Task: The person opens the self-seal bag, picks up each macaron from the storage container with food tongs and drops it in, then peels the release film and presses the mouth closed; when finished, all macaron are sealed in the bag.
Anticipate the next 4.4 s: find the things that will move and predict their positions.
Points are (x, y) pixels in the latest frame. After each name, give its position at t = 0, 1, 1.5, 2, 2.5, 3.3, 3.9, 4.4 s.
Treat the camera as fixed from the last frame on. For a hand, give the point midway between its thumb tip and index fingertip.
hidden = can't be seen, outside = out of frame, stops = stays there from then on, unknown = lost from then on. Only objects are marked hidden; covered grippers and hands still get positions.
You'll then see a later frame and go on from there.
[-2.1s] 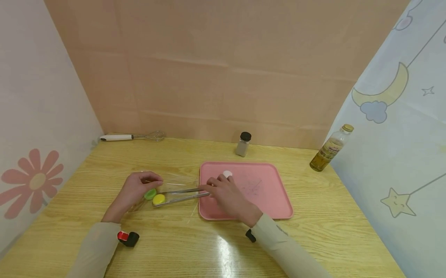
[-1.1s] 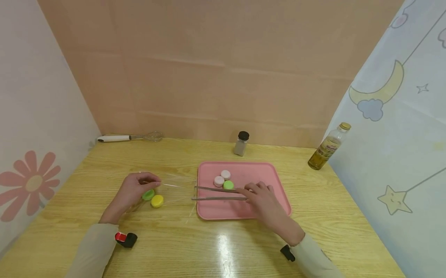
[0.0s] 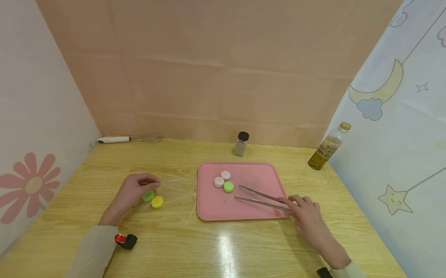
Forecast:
metal food tongs: (272, 202) (260, 195) (260, 194) (244, 193) (227, 192) (205, 189) (193, 187) (194, 189)
green macaron: (229, 186) (228, 186) (227, 186) (210, 188) (194, 189) (173, 188) (160, 188) (160, 189)
right hand: (290, 209) (275, 202) (275, 201) (258, 199) (241, 197) (219, 194) (208, 190) (206, 192)

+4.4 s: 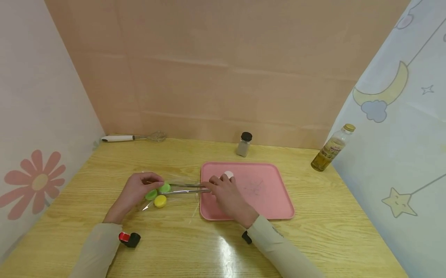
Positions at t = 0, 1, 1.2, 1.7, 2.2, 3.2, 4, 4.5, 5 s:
metal food tongs: (197, 188) (197, 189) (200, 189) (213, 193) (238, 193) (257, 194) (252, 192) (240, 192) (224, 193)
pale pink macaron: (222, 181) (222, 181) (222, 181) (222, 181) (222, 181) (222, 181) (221, 182) (207, 186) (191, 192)
right hand: (209, 191) (210, 191) (214, 191) (228, 196) (253, 198) (272, 201) (266, 197) (254, 199) (238, 198)

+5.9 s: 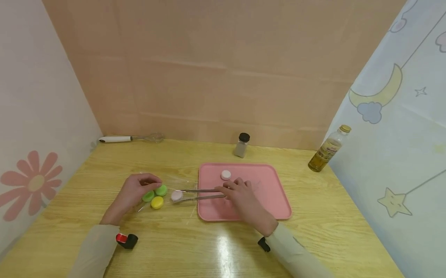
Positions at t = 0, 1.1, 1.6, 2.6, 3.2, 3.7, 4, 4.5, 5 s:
metal food tongs: (209, 194) (205, 195) (224, 194) (269, 194) (259, 188) (253, 184) (253, 186) (240, 191) (222, 192)
pale pink macaron: (226, 175) (226, 175) (226, 175) (226, 175) (226, 175) (225, 175) (224, 178) (208, 186) (190, 190)
right hand: (224, 197) (219, 199) (238, 200) (284, 202) (274, 195) (266, 190) (267, 191) (254, 197) (233, 197)

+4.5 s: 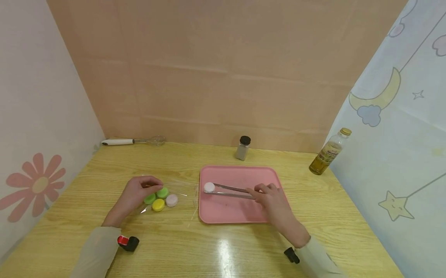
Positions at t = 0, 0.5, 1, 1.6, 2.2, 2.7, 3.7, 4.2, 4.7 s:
metal food tongs: (240, 193) (223, 194) (212, 190) (206, 190) (213, 192) (233, 195) (313, 196) (316, 199) (314, 201)
pale pink macaron: (209, 188) (191, 192) (180, 188) (175, 188) stops
right hand: (255, 199) (234, 199) (223, 196) (217, 194) (227, 197) (248, 200) (333, 207) (334, 210) (319, 210)

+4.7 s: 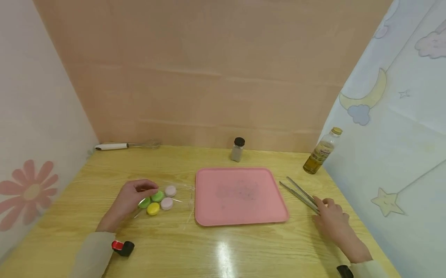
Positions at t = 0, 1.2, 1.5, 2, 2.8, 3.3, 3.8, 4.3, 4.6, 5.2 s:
clear self-seal bag: (162, 201) (164, 197) (164, 197) (166, 196) (166, 199) (180, 200) (200, 209) (225, 221) (233, 223) (237, 225)
green macaron: (144, 202) (144, 202) (144, 202) (147, 204) (151, 205) (178, 213) (204, 225) (230, 241) (237, 246) (240, 248)
yellow macaron: (153, 208) (153, 208) (153, 208) (153, 208) (160, 212) (187, 213) (216, 222) (242, 234) (248, 238) (252, 241)
green macaron: (157, 196) (157, 196) (157, 196) (157, 196) (160, 198) (177, 202) (193, 217) (219, 232) (225, 237) (227, 239)
pale pink macaron: (167, 203) (167, 203) (167, 203) (167, 203) (170, 202) (184, 202) (205, 217) (231, 231) (237, 233) (241, 235)
pale pink macaron: (170, 191) (170, 191) (170, 191) (170, 191) (170, 190) (173, 192) (183, 210) (208, 228) (215, 230) (219, 231)
yellow macaron: hidden hidden hidden hidden (150, 192) (169, 204) (191, 225) (217, 242) (223, 246) (226, 250)
left hand: (158, 190) (176, 171) (181, 174) (187, 180) (180, 174) (170, 170) (173, 191) (200, 207) (209, 205) (216, 214)
right hand: (314, 208) (179, 219) (173, 209) (173, 207) (178, 214) (200, 208) (227, 205) (254, 213) (261, 212) (265, 214)

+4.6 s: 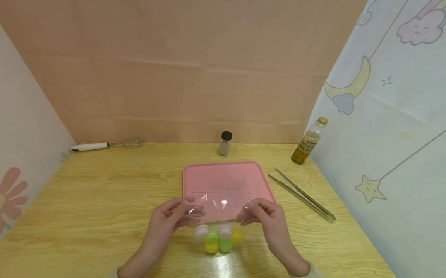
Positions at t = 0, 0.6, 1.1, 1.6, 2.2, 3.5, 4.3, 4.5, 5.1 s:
clear self-seal bag: (220, 223) (224, 225) (223, 227) (221, 227) (217, 234) (214, 234) stops
left hand: (195, 205) (202, 213) (203, 214) (203, 215) (204, 214) (206, 216) (207, 217) (207, 218) (209, 220)
right hand: (249, 209) (254, 210) (255, 203) (258, 195) (203, 207) (200, 206) (202, 205) (202, 204) (207, 200)

